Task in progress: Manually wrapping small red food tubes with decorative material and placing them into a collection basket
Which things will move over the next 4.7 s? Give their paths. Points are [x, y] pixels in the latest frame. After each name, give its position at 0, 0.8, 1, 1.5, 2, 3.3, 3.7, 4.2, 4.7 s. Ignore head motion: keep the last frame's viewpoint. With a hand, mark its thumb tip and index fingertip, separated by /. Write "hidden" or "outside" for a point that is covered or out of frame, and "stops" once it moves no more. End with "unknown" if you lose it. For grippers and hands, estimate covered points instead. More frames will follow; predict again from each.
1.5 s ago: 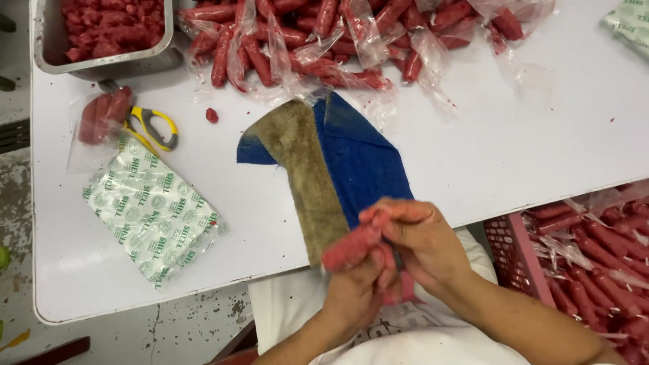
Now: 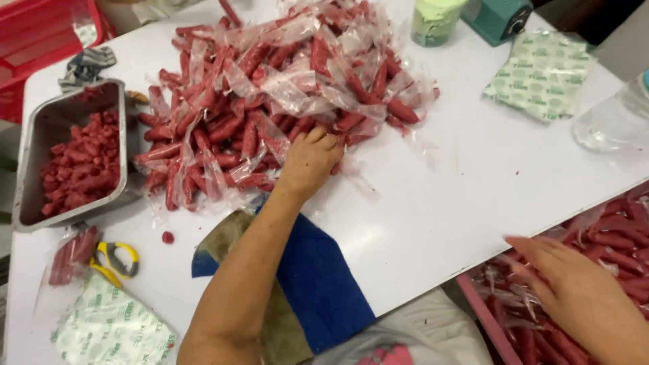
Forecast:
red sausage in clear wrapper: hidden [252, 251] [273, 269] [311, 305] outside [316, 316] hidden hidden hidden
red sausage in clear wrapper: hidden [281, 259] [281, 259] [281, 259] [281, 259] [281, 259] [295, 258] [302, 328] outside
left hand: [334, 165]/[339, 159] [251, 175]/[264, 176] [261, 178]/[278, 179] [252, 354]/[291, 353] outside/[329, 364] [300, 291]/[307, 292] [276, 252]/[267, 246] [246, 361]/[264, 351] outside
right hand: [510, 271]/[503, 242] [302, 227]/[290, 216] [277, 209]/[260, 190] [305, 345]/[304, 344] [315, 353]/[309, 341] [329, 320]/[329, 311] [447, 261]/[429, 223] [322, 322]/[318, 327] outside

